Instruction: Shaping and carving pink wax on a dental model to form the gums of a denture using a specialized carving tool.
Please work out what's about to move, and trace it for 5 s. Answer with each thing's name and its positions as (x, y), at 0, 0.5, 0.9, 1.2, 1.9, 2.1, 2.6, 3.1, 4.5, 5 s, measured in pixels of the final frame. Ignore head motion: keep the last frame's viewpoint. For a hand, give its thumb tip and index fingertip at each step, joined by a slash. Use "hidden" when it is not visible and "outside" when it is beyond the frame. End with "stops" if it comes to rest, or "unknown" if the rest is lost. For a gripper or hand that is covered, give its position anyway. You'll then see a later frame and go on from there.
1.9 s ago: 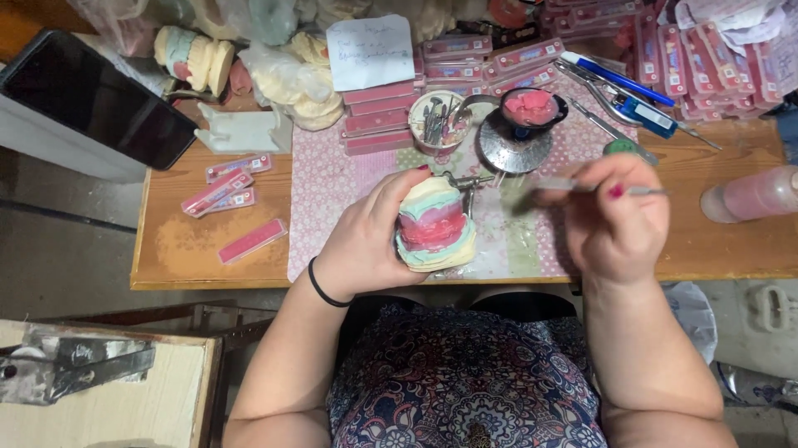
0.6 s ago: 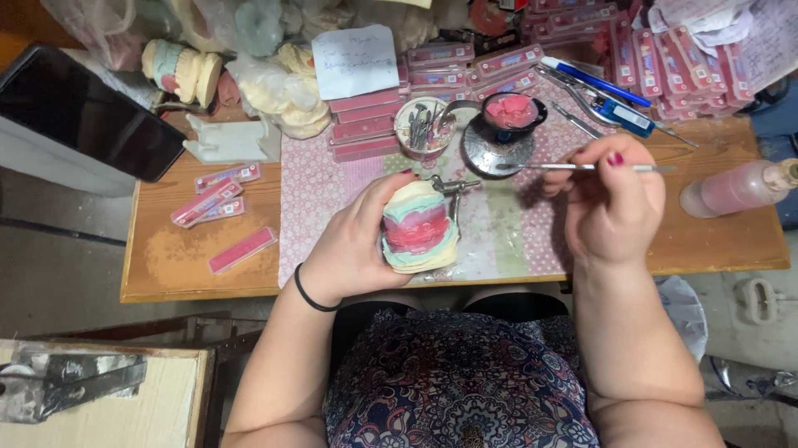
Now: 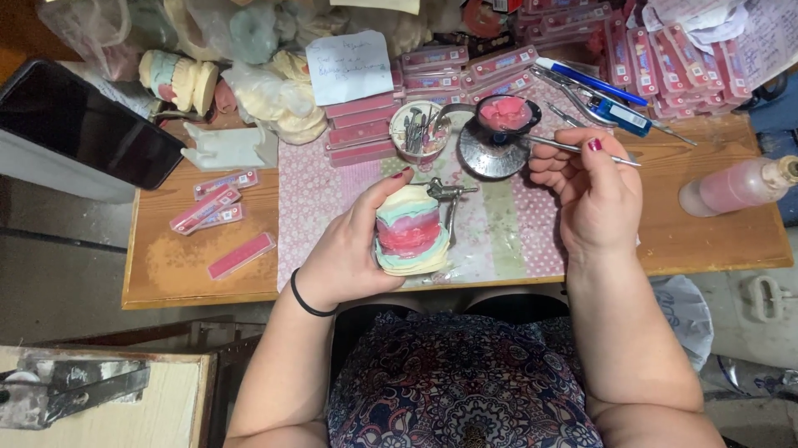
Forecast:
metal wax carving tool: (576, 149) (572, 150) (574, 149) (577, 151) (577, 149) (576, 152) (577, 148) (493, 237) (582, 138) (574, 149)
right hand: (591, 141)/(562, 138) (588, 145)/(561, 138) (590, 144)/(563, 138) (591, 145)/(565, 141) (591, 142)/(574, 141) (593, 140)/(573, 142) (593, 146)/(576, 143) (507, 234)/(489, 233) (601, 126)/(583, 129) (588, 140)/(572, 139)

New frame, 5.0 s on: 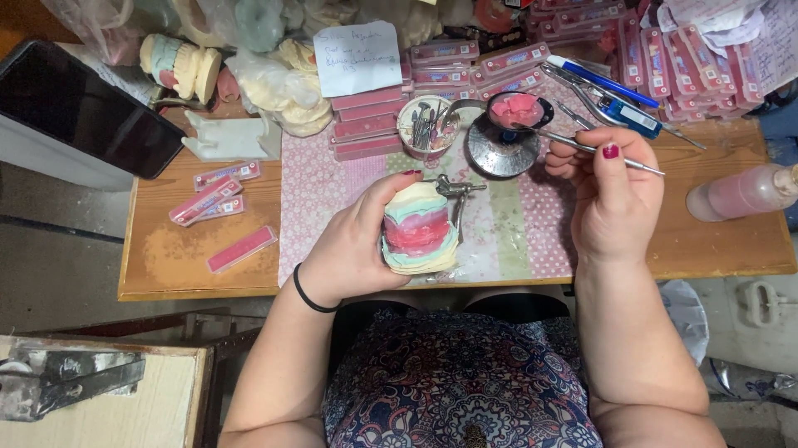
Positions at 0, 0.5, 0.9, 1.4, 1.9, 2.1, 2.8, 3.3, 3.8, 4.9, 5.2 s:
plaster dental model with pink wax on articulator: (419, 228) (416, 229) (417, 228) (417, 228) (417, 227) (419, 227) (425, 227) (431, 221) (433, 218) stops
metal wax carving tool: (589, 149) (526, 212) (519, 207) (505, 217) (599, 156) (582, 153) (581, 151) (583, 152) (608, 150) (591, 153) (585, 156)
left hand: (416, 271)/(413, 177) (407, 271)/(411, 174) (416, 271)/(412, 178) (415, 271)/(412, 176) (416, 273)/(412, 176) (418, 273)/(413, 174) (427, 262)/(398, 176) (430, 254)/(406, 177) stops
right hand: (605, 141)/(587, 139) (539, 202)/(524, 202) (520, 201)/(508, 207) (500, 215)/(492, 224) (608, 147)/(591, 148) (592, 146)/(569, 144) (594, 147)/(573, 141) (599, 147)/(577, 141) (629, 147)/(612, 144) (607, 150)/(593, 146) (594, 157)/(586, 148)

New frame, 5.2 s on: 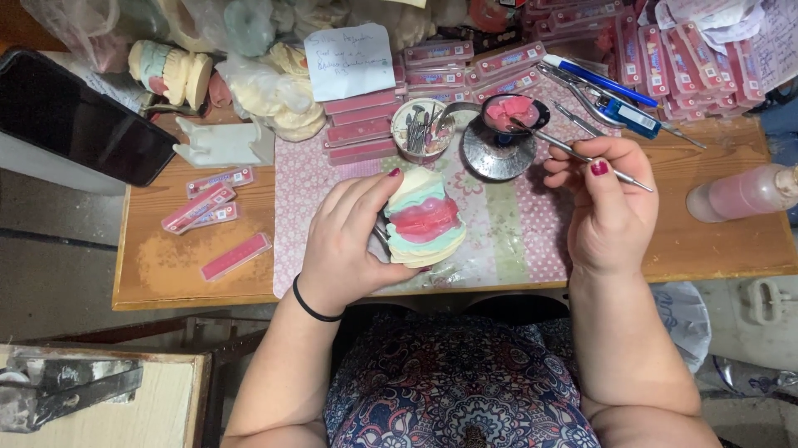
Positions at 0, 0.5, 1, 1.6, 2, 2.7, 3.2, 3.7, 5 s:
metal wax carving tool: (582, 157) (584, 158) (584, 156) (583, 156) (588, 154) (586, 154) (584, 154) (584, 156) (591, 186)
right hand: (591, 158)/(583, 149) (594, 159)/(586, 150) (598, 148)/(575, 145) (596, 149)/(575, 146) (600, 157)/(588, 145) (599, 157)/(585, 146) (597, 155)/(586, 146) (598, 156)/(585, 147) (601, 175)/(588, 164)

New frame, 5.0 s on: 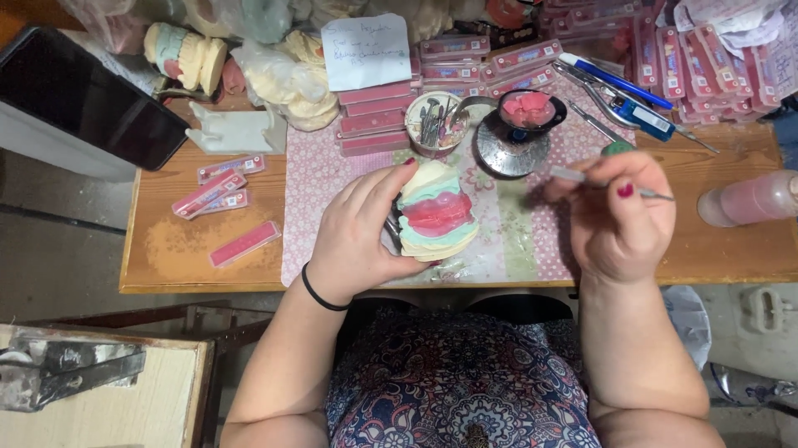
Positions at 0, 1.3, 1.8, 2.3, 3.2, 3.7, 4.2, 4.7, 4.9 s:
metal wax carving tool: (607, 185) (612, 143) (608, 147) (532, 242) (613, 137) (622, 153) (530, 247) (581, 232) (633, 140)
left hand: (428, 259)/(412, 167) (430, 258)/(419, 175) (437, 255)/(420, 174) (439, 257)/(428, 177) (438, 255)/(422, 177) (449, 279)/(424, 178) (449, 274)/(428, 175) (445, 262)/(422, 176) (438, 256)/(425, 171)
right hand: (619, 174)/(605, 163) (635, 135)/(616, 136) (624, 142)/(610, 141) (551, 241)/(532, 237) (639, 132)/(618, 131) (637, 141)/(617, 141) (541, 251)/(520, 248) (572, 236)/(547, 231) (650, 136)/(630, 130)

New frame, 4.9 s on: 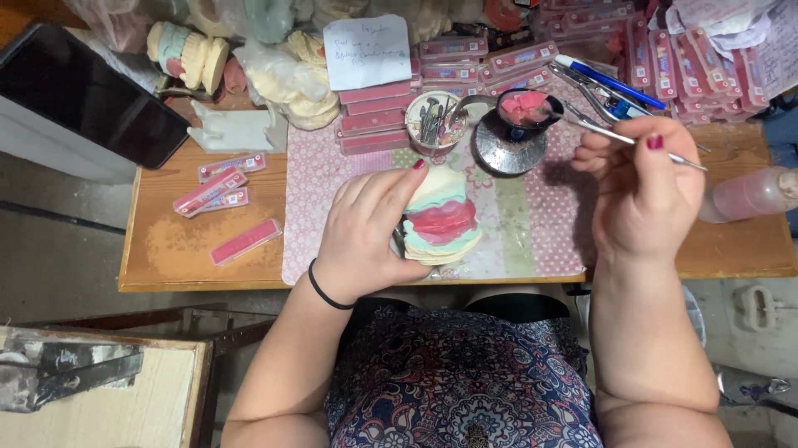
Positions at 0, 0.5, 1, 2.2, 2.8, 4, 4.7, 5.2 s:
plaster dental model with pink wax on articulator: (440, 218) (434, 230) (435, 254) (429, 246) (437, 250) (436, 241) (439, 246) (441, 245)
metal wax carving tool: (626, 141) (602, 142) (550, 223) (604, 136) (595, 185) (611, 135) (550, 214) (546, 224)
left hand: (437, 255)/(424, 172) (429, 259)/(416, 181) (420, 298)/(420, 199) (432, 294)/(421, 198) (442, 294)/(422, 204) (437, 291)/(418, 194) (447, 288)/(430, 204) (448, 292)/(428, 205)
right hand: (642, 137)/(622, 131) (621, 132)/(603, 133) (580, 216)/(554, 214) (627, 126)/(601, 128) (629, 168)/(600, 169) (638, 126)/(613, 126) (581, 203)/(556, 206) (567, 222)/(546, 222)

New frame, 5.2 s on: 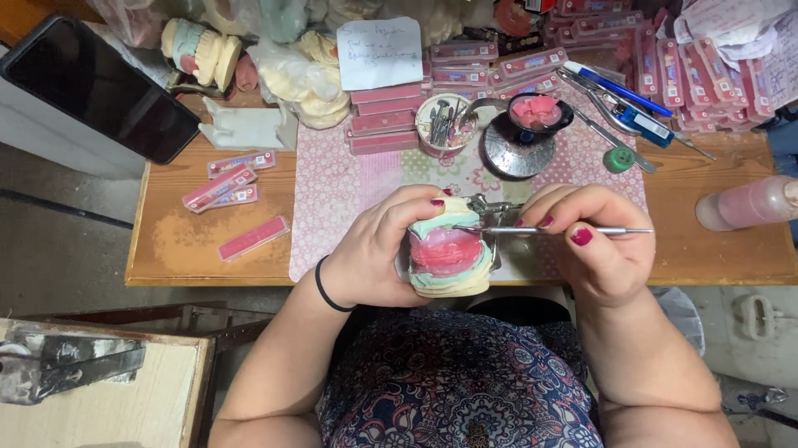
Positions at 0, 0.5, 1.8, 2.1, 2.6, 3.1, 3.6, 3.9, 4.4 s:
plaster dental model with pink wax on articulator: (448, 249) (447, 244) (450, 237) (452, 236) (470, 231) (475, 224) stops
metal wax carving tool: (554, 230) (627, 155) (570, 217) (613, 191) (612, 140) (572, 203) (577, 212) (637, 150) (634, 152)
left hand: (453, 296)/(437, 209) (454, 294)/(435, 205) (463, 287)/(436, 209) (462, 292)/(424, 214) (477, 281)/(454, 204) (489, 280)/(471, 182) (486, 288)/(470, 186) (484, 276)/(465, 188) (485, 270)/(456, 193)
right hand: (575, 229)/(553, 228) (652, 158)/(627, 156) (586, 216)/(568, 214) (614, 190)/(597, 188) (635, 128)/(610, 132) (596, 188)/(571, 194) (598, 206)/(579, 205) (655, 146)/(624, 144) (648, 141)/(623, 142)

